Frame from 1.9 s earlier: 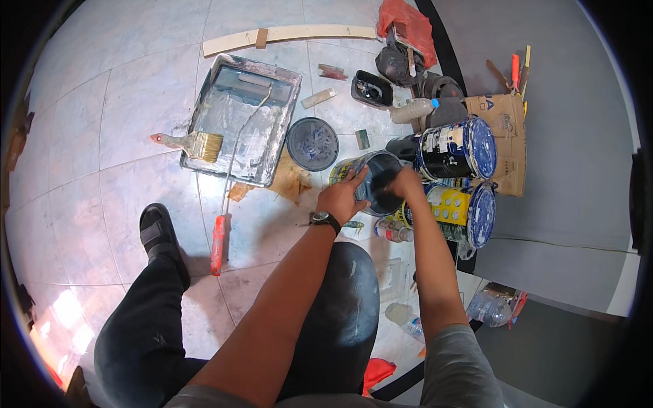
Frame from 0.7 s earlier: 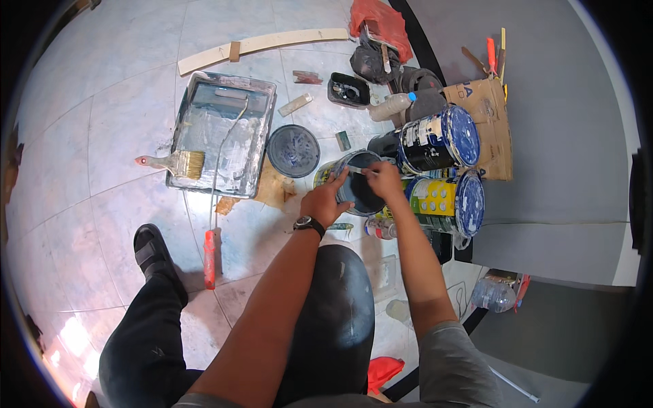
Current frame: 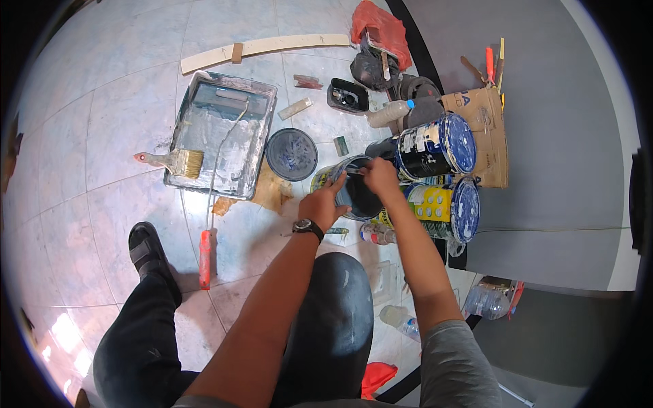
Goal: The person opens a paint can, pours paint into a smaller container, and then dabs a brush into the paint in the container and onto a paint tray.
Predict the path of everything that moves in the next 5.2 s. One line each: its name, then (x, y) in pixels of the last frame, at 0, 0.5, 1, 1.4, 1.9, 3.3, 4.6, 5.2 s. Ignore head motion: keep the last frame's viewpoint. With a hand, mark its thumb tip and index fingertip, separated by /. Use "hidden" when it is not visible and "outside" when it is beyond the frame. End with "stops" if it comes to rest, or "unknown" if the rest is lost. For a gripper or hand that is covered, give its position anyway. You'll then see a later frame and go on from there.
flat paint stirring stick: (356, 171) (349, 192) (372, 180) (355, 204) (358, 173) hidden (347, 189) (349, 180)
right hand: (360, 175)/(365, 173) (354, 189)/(359, 187) (367, 178)/(374, 179) (360, 193)/(366, 193) (361, 176)/(366, 174) (357, 189)/(363, 192) (348, 193)/(357, 190) (362, 187)/(368, 191)

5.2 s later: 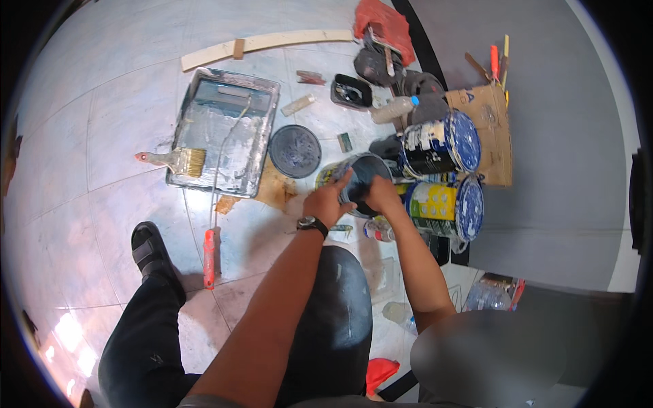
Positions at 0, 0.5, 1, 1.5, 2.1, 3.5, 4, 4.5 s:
flat paint stirring stick: (356, 177) (360, 170) (375, 206) (388, 216) (391, 223) (403, 244) (398, 221) (392, 243)
right hand: (367, 185)/(374, 188) (364, 171)/(368, 175) (374, 213)/(376, 214) (381, 242)/(384, 237) (377, 249)/(381, 239) (391, 269)/(393, 259) (391, 246)/(386, 246) (395, 264)/(393, 266)

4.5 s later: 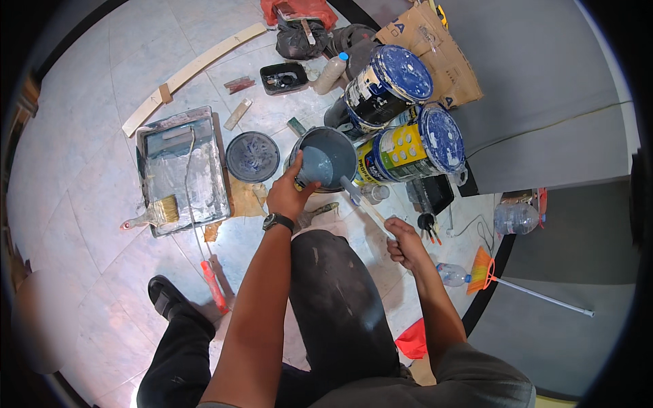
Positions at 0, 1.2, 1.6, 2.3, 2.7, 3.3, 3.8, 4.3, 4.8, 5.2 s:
flat paint stirring stick: (367, 207) (395, 239) (395, 245) (403, 239) stops
wide paintbrush with red-tipped handle: (154, 214) (154, 214) (154, 214) (154, 214) (154, 214) (148, 165) (328, 130) (319, 160) (312, 159) (310, 167)
left hand: (318, 186)/(301, 152) (315, 184)/(301, 152) (315, 183)/(300, 152) (201, 168)/(188, 152) (143, 207)/(140, 221) (147, 159)/(145, 149) (337, 163)/(370, 93) (291, 406)/(278, 364) (244, 383)/(225, 337) (235, 378)/(215, 325)
right hand: (387, 224)/(387, 227) (398, 270)/(403, 256) (385, 264)/(391, 260) (307, 225)/(306, 213) (311, 240)/(307, 229) (309, 203)/(309, 192) (326, 142)/(326, 127) (324, 149)/(331, 150) (313, 154)/(318, 153) (310, 162)/(314, 161)

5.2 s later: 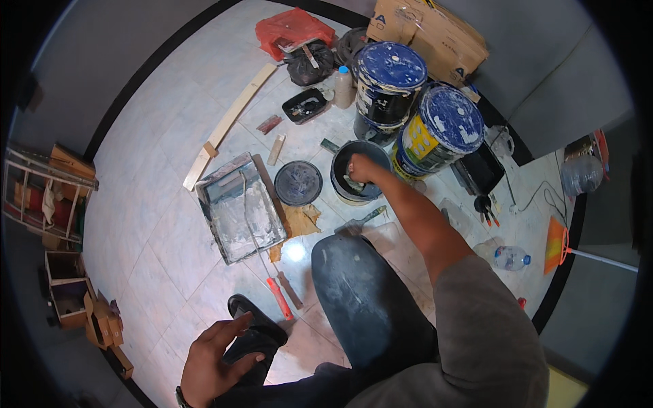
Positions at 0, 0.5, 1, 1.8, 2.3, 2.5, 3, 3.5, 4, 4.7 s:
wide paintbrush with red-tipped handle: (353, 178) (349, 178) (347, 170) (350, 175) (354, 170) (369, 161) (396, 172) (405, 187) (408, 190) (404, 176)
left hand: (261, 359)/(247, 318) (260, 362)/(240, 317) (261, 362)/(244, 317) (266, 370)/(246, 324) (246, 360)/(242, 339) (262, 374)/(238, 328) (264, 360)/(246, 317) (353, 209)/(328, 160) (370, 200)/(330, 160) unknown
right hand: (349, 175)/(353, 173) (347, 174)/(350, 175) (351, 169)/(351, 170) (354, 176)/(355, 177) (355, 166)/(358, 165) (372, 156)/(373, 157) (415, 167)/(413, 171) (419, 186)/(416, 186) (422, 187)/(419, 188) (418, 178)/(416, 177)

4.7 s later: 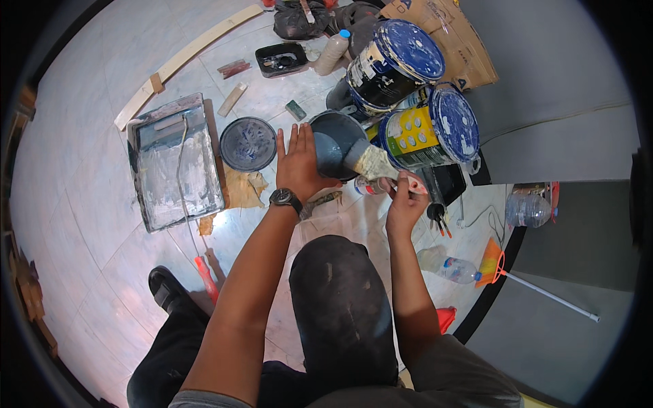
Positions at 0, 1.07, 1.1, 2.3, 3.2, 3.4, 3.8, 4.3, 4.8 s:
wide paintbrush with red-tipped handle: (381, 166) (376, 190) (379, 190) (383, 177) (384, 172) (384, 171) (397, 175) (209, 117) (147, 170)
right hand: (404, 173)/(400, 171) (399, 206)/(383, 195) (399, 206)/(384, 195) (399, 180)/(398, 175) (416, 174)/(409, 177) (418, 174)/(413, 179) (432, 177)/(425, 183) (218, 115)/(215, 105) (152, 172)/(155, 168)

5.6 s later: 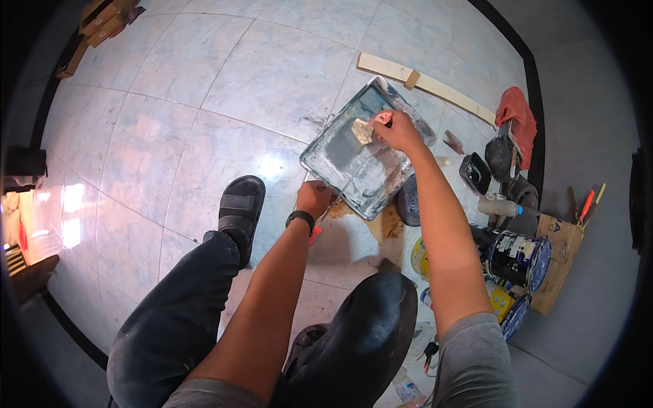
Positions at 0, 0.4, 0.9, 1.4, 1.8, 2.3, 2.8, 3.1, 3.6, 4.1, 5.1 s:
wide paintbrush with red-tipped handle: (368, 128) (350, 148) (365, 142) (362, 137) (372, 131) (338, 161) (358, 144) (361, 125) (434, 174) (471, 305) (461, 282)
left hand: (331, 188)/(331, 193) (333, 187)/(332, 194) (334, 187)/(334, 193) (332, 189)/(331, 194) (328, 188)/(329, 192) (329, 188)/(330, 194) (332, 185)/(334, 193) (330, 187)/(330, 195) (326, 174)/(309, 170) (410, 237)/(406, 231) (421, 257)/(414, 247)
right hand: (371, 124)/(377, 127) (352, 160)/(355, 158) (372, 131)/(374, 136) (370, 133)/(372, 134) (377, 126)/(384, 130) (341, 172)/(345, 170) (366, 135)/(372, 142) (366, 129)/(374, 129) (451, 190)/(444, 186) (473, 314)/(470, 310) (457, 310)/(458, 311)

